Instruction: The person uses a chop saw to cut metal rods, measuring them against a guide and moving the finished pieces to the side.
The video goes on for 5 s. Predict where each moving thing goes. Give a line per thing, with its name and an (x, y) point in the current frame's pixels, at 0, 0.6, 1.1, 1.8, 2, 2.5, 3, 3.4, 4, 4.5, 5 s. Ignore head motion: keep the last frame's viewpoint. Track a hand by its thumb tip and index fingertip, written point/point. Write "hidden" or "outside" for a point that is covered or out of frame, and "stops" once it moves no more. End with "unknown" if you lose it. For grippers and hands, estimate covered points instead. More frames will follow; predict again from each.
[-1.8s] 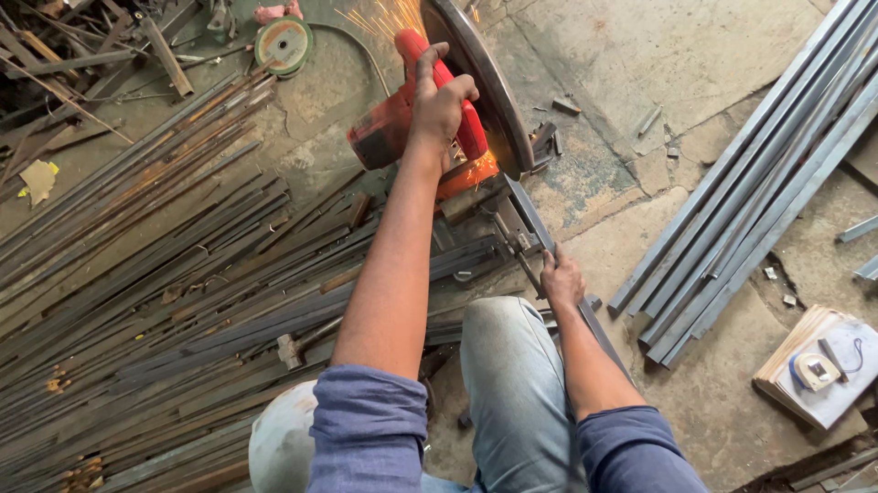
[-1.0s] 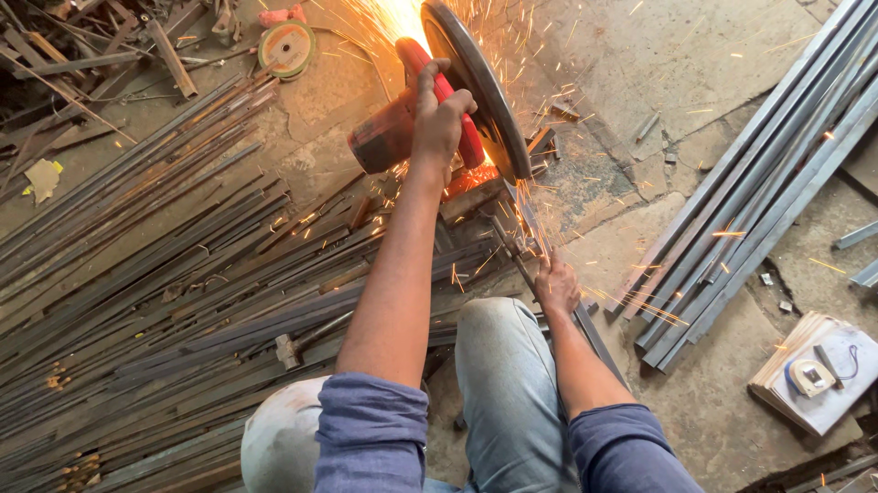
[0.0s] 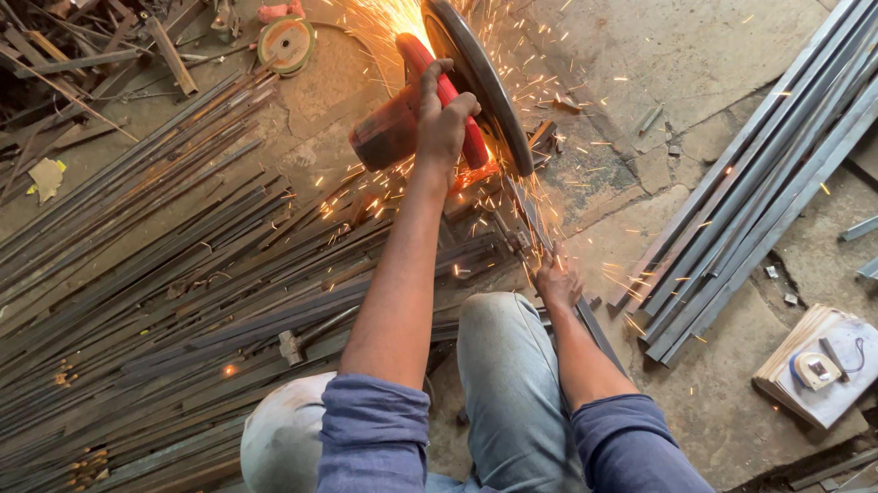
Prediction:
red chop saw with pivoting head: (439, 105) (441, 106) (433, 85) (420, 68) stops
grey angle iron rod: (567, 282) (568, 285) (601, 342) (654, 335) (742, 315) (847, 161) hidden hidden hidden hidden hidden
dark grey angle iron rod: hidden hidden hidden hidden hidden hidden (323, 311) (323, 311) (327, 308) (460, 284) (555, 195)
left hand: (470, 101)/(451, 62) (470, 104)/(452, 65) (404, 21)/(390, 6) (355, 142)/(358, 135) (329, 159)/(336, 162) (360, 172)/(360, 175) (411, 250)/(398, 233) (417, 282)/(407, 263) (414, 274)/(406, 266) (418, 312)/(399, 275) (506, 246)/(494, 226)
right hand: (546, 252)/(556, 240) (543, 253)/(554, 243) (603, 366)/(632, 346) (670, 413)/(653, 438) (742, 349)/(713, 372) (855, 185)/outside (670, 280)/(673, 269) (626, 297)/(622, 285) (545, 307)/(538, 282) (554, 255)/(504, 253) outside

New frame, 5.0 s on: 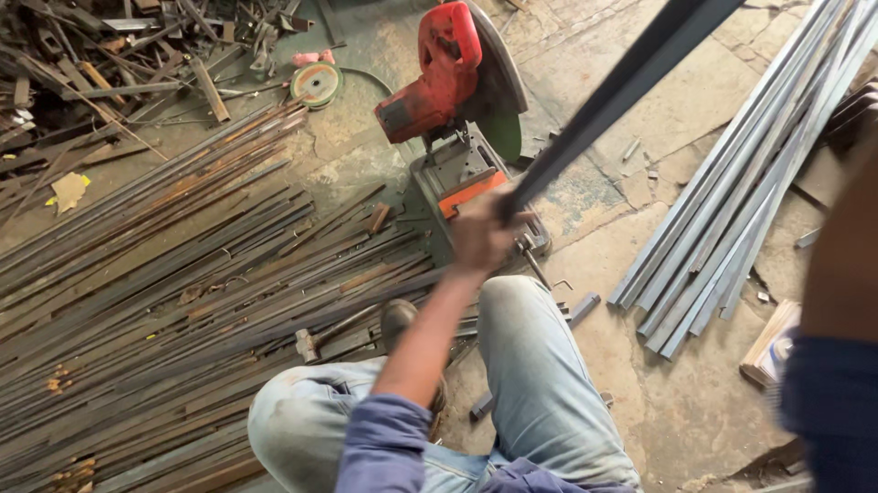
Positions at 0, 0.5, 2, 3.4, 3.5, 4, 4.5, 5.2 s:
red chop saw with pivoting head: (453, 79) (453, 79) (447, 89) (454, 108) (455, 104) (457, 107) (461, 113) (462, 117)
dark grey angle iron rod: (604, 110) (744, 213) (561, 298) (567, 283) stops
left hand: (530, 217)/(518, 204) (626, 353)/(629, 318) (449, 20)/(440, 29) (483, 68)/(455, 44) (483, 67)/(456, 44) (488, 73)/(461, 49) (495, 91)/(471, 65) (501, 104)/(478, 81)
right hand: outside (745, 39)/(724, 52) (544, 271)/(538, 278) (541, 257)/(548, 249) (540, 257)/(547, 250) (539, 257)/(546, 249) (539, 257)/(546, 248) (540, 260)/(550, 255)

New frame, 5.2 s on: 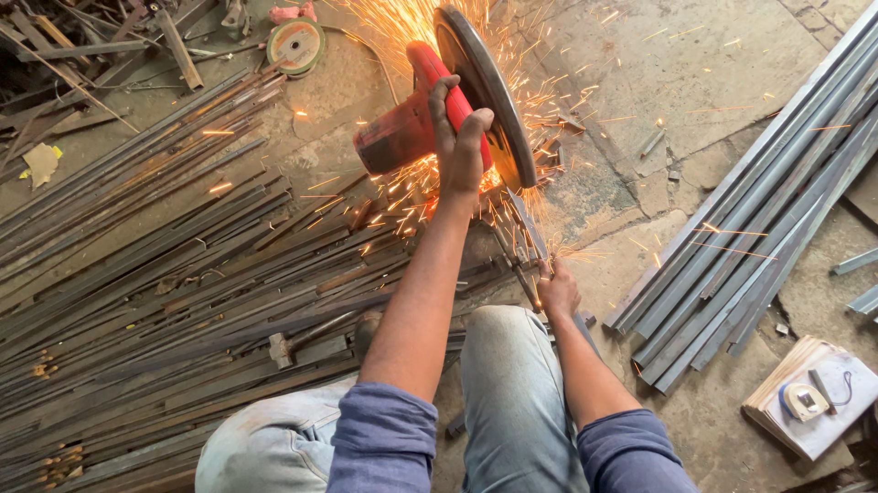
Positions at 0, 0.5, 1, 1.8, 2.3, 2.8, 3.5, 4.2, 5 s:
red chop saw with pivoting head: (446, 112) (452, 106) (453, 105) (458, 105) (438, 80) (435, 87) (415, 81) stops
dark grey angle iron rod: (564, 294) (564, 295) (564, 294) (564, 291) (595, 347) (611, 346) (630, 372) (831, 223) (214, 270)
left hand: (483, 114)/(456, 77) (484, 116)/(459, 81) (486, 118)/(462, 84) (491, 119)/(468, 83) (434, 15)/outside (450, 28)/(415, 5) (568, 256)/(524, 249) (731, 271)/(726, 232) (197, 243)/(235, 237)
right hand: (542, 264)/(554, 256) (543, 263)/(553, 257) (544, 264)/(550, 255) (542, 258)/(553, 249) (640, 385)/(601, 378) (683, 448)/(669, 424) outside/(737, 470) outside (404, 220)/(385, 198)

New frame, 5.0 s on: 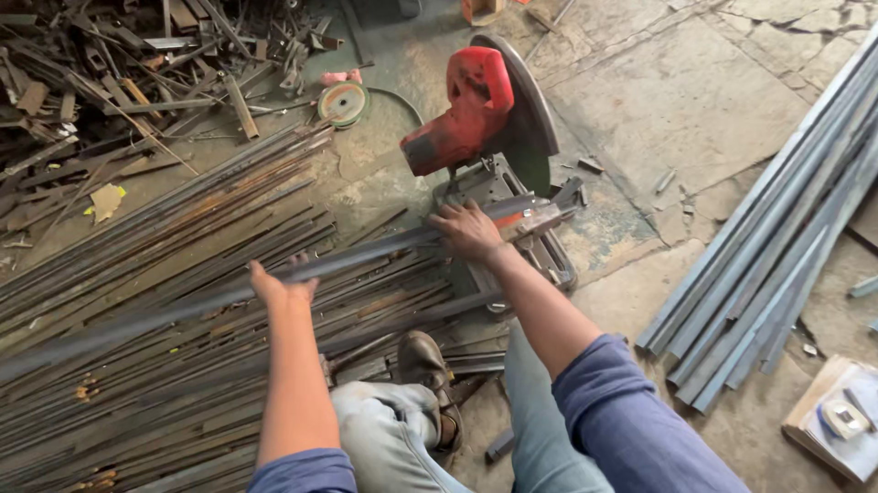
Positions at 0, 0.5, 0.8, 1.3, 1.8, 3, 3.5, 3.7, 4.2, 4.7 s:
red chop saw with pivoting head: (480, 112) (480, 112) (480, 112) (480, 112) (480, 112) (482, 131) (478, 135) (477, 142) (484, 146) (483, 153)
dark grey angle iron rod: (268, 285) (299, 308) (287, 307) (306, 252) (561, 266) (600, 354) (591, 341) stops
left hand: (249, 263)/(279, 262) (267, 300)/(294, 290) (265, 290)/(295, 279) (279, 239)/(307, 242) (543, 233)/(555, 254) (499, 90)/(473, 86) (479, 73)/(466, 79) (502, 93)/(470, 86) (521, 125)/(464, 107) (523, 134)/(490, 102)
right hand: (448, 243)/(432, 223) (455, 243)/(431, 225) (463, 247)/(441, 230) (499, 260)/(495, 237) (659, 383)/(666, 347) (626, 415)/(641, 422) (613, 383)/(614, 402) (612, 381)/(613, 401) (600, 377)/(608, 386) (592, 380)/(604, 382)

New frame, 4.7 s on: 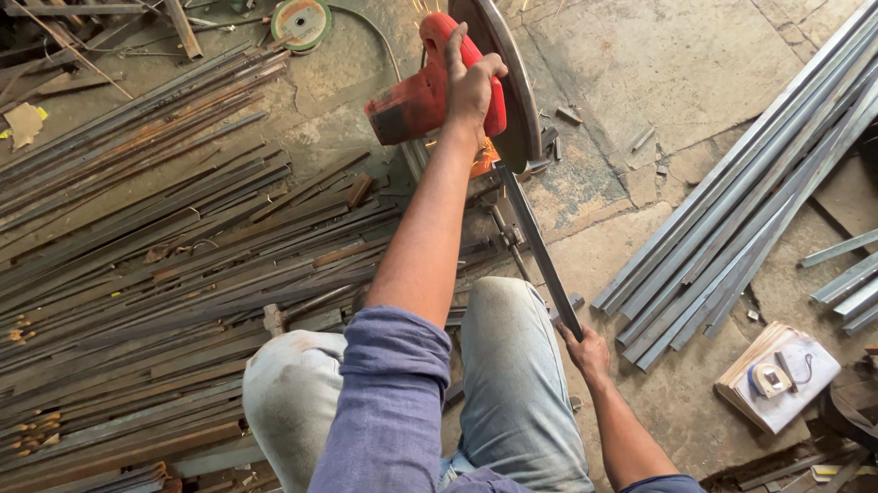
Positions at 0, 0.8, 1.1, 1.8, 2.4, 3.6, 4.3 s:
red chop saw with pivoting head: (453, 85) (451, 80) (451, 79) (456, 77) (460, 79) (452, 52) (439, 36)
dark grey angle iron rod: (557, 290) (554, 282) (554, 279) (555, 280) (554, 281) (576, 319) (609, 325)
left hand: (497, 65)/(464, 25) (495, 66)/(466, 28) (495, 67)/(467, 28) (499, 75)/(471, 35) (504, 79)/(474, 37) outside (384, 142)/(390, 165)
right hand: (558, 324)/(570, 326) (535, 266)/(544, 263) (535, 266)/(544, 263) (535, 263)/(544, 259) (535, 262)/(544, 255) (575, 365)/(607, 339) (649, 425)/(634, 433)

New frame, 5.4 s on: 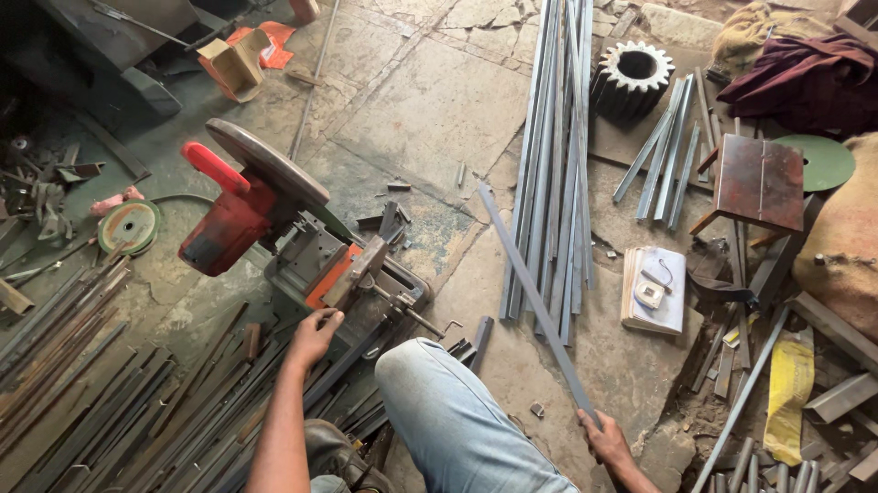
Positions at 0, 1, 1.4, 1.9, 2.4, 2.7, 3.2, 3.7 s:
dark grey angle iron rod: (556, 342) (555, 169) (555, 169) (556, 153) (556, 168) hidden hidden hidden
long dark steel rod: (281, 425) (246, 456) (245, 445) (259, 427) (251, 445) (295, 417) (302, 400) (243, 459)
slim grey steel rod: hidden (592, 177) (592, 177) (592, 177) (592, 177) (584, 113) (569, 146) hidden
left hand: (340, 314)/(334, 311) (333, 356)/(327, 354) (321, 376)/(315, 373) (314, 389)/(303, 389) (312, 393)/(302, 389) (318, 411)/(309, 417) (330, 388)/(320, 383) (321, 410)/(305, 404)
right hand: (575, 403)/(576, 419) (466, 341)/(460, 326) (529, 305)/(540, 279) (559, 249)/(586, 236) (547, 244)/(572, 230) (583, 242)/(599, 242) (512, 279)/(523, 259) (427, 317)/(424, 290)

